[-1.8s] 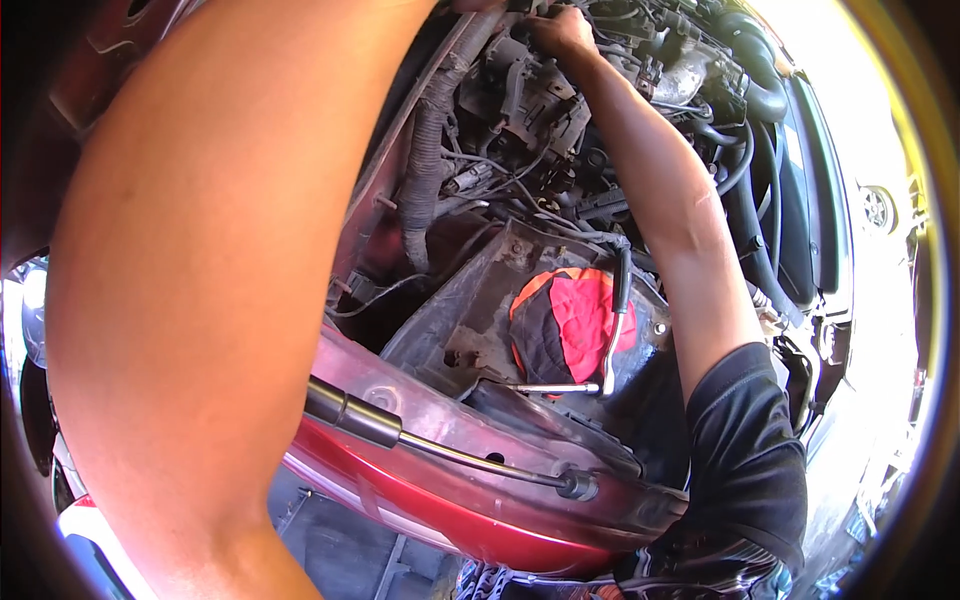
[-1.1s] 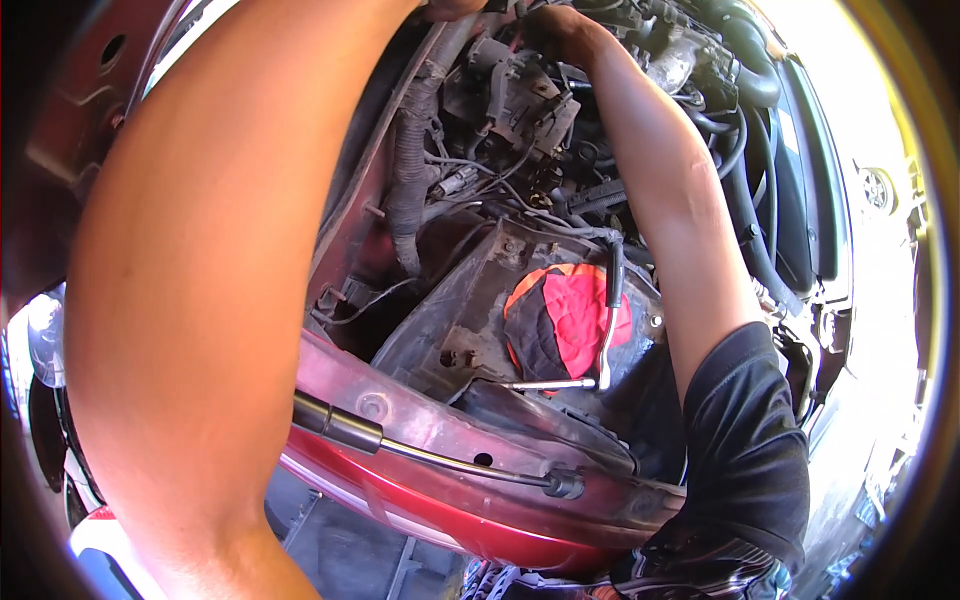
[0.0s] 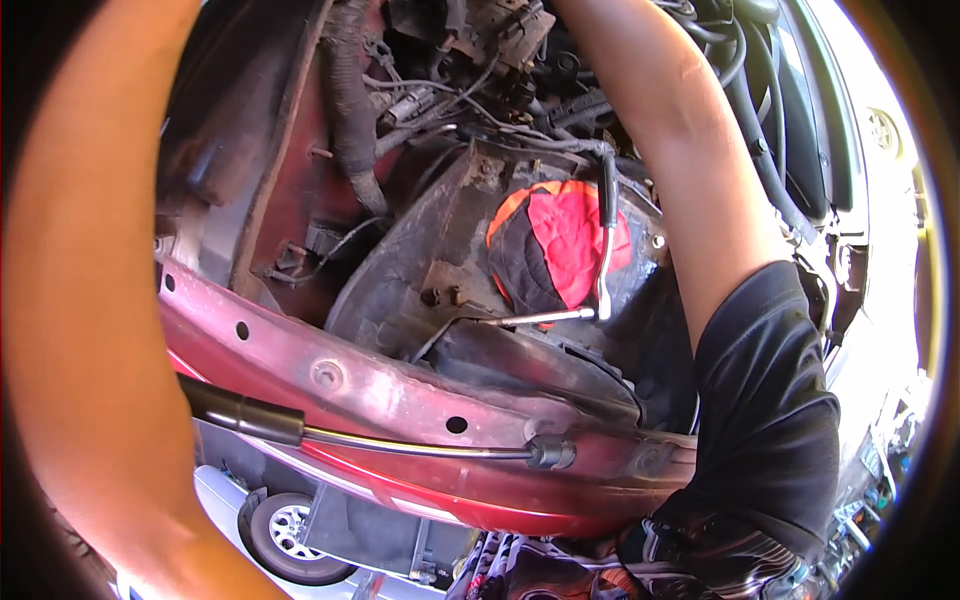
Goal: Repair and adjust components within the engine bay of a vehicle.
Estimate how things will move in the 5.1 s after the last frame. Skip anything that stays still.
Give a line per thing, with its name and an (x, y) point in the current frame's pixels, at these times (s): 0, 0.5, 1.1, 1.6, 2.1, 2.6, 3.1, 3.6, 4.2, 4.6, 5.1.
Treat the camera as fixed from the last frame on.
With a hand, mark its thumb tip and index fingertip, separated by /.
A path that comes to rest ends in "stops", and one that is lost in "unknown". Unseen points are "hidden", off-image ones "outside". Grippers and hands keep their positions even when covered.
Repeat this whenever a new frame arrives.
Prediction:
metal bracket with ignition coil pack: (487, 24) (487, 24) (487, 24) (491, 19) (495, 15) (485, 33) (465, 39) (464, 28) (468, 38) (469, 40) (459, 45)

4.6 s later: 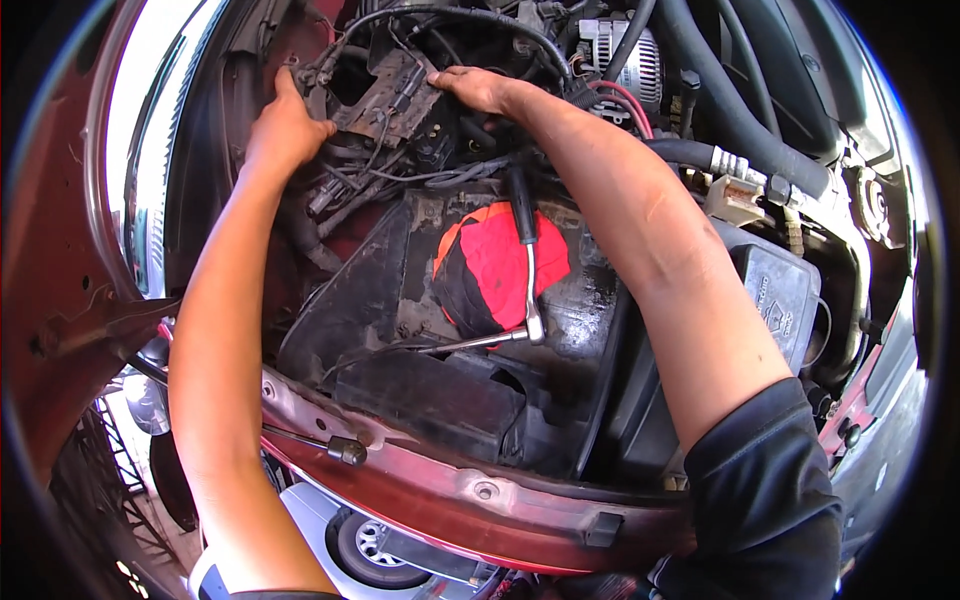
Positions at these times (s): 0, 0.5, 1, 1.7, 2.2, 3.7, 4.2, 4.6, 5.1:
metal bracket with ignition coil pack: (390, 99) (397, 100) (397, 107) (416, 109) (415, 104) (407, 102) (400, 99) stops
grimy valve with black hose: (310, 82) (313, 82) (315, 82) (315, 82) (315, 82) (314, 76) (305, 98) (319, 82) (290, 78)
left hand: (325, 123)/(281, 68) (368, 57)/(359, 51) (391, 65)/(360, 60) (414, 74)/(383, 53) (412, 71)/(394, 64) (311, 87)/(292, 63) (333, 119)/(310, 120) (341, 109)/(330, 104) (285, 107)/(273, 96)
right hand: (423, 77)/(434, 82) (408, 83)/(428, 83) (410, 87)/(432, 87) (435, 101)/(463, 94) (454, 98)/(475, 98) (458, 96)/(448, 84) (473, 101)/(454, 92) (466, 106)/(446, 93) (455, 91)/(442, 83)

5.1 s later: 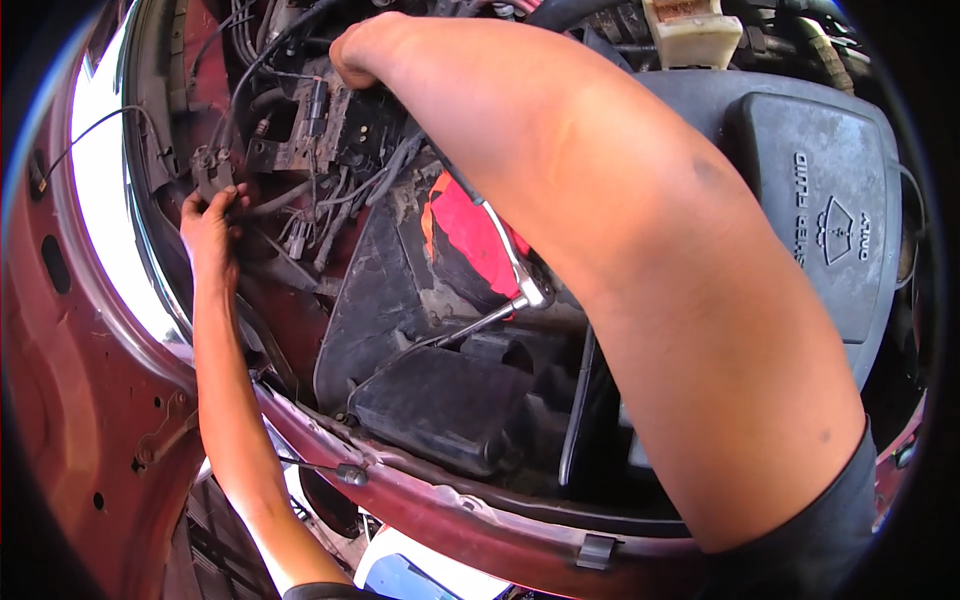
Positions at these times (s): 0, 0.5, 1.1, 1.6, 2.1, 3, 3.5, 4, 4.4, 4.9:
grimy valve with black hose: (214, 169) (215, 174) (212, 171) (207, 171) (231, 168) (237, 161) (243, 168) (240, 174) (240, 174) (247, 149)
left hand: (230, 189)/(219, 184) (242, 190)/(235, 184) (223, 187)/(223, 180) (210, 186)/(208, 182) (241, 187)/(230, 182) (259, 196)/(261, 177) (240, 187)/(238, 171) (149, 215)/(143, 187) (104, 261)/(106, 234) (120, 252)/(122, 223)
right hand: (368, 73)/(359, 71) (380, 71)/(375, 70) (371, 83)/(355, 83) (366, 84)/(347, 87) (375, 87)/(354, 87) (386, 89)/(362, 96) (400, 84)/(387, 83) (369, 47)/(367, 32) (302, 152)/(293, 104) (270, 171)/(278, 119)

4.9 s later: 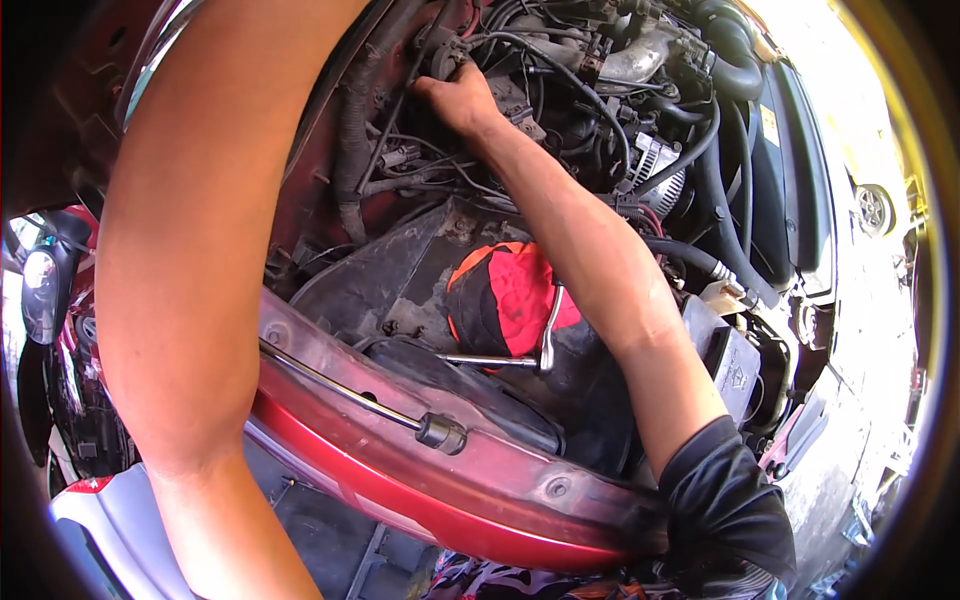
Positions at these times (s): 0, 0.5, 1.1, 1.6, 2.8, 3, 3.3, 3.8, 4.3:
grimy valve with black hose: (446, 58) (479, 59) (471, 62) (452, 58) (461, 64) (463, 63) (458, 62) hidden hidden
left hand: outside outside (407, 15)/(396, 4) (394, 25)/(401, 0) (445, 64)/(447, 48) (439, 65)/(440, 49) (443, 63)/(446, 45) (514, 28)/(539, 18) (514, 27)/(508, 15)
right hand: (410, 84)/(444, 69) (481, 100)/(474, 91) (468, 106)/(462, 88) (423, 114)/(457, 81) (416, 118)/(452, 91) (416, 118)/(452, 91) (425, 114)/(449, 86) (606, 133)/(626, 131) (620, 147)/(620, 142)

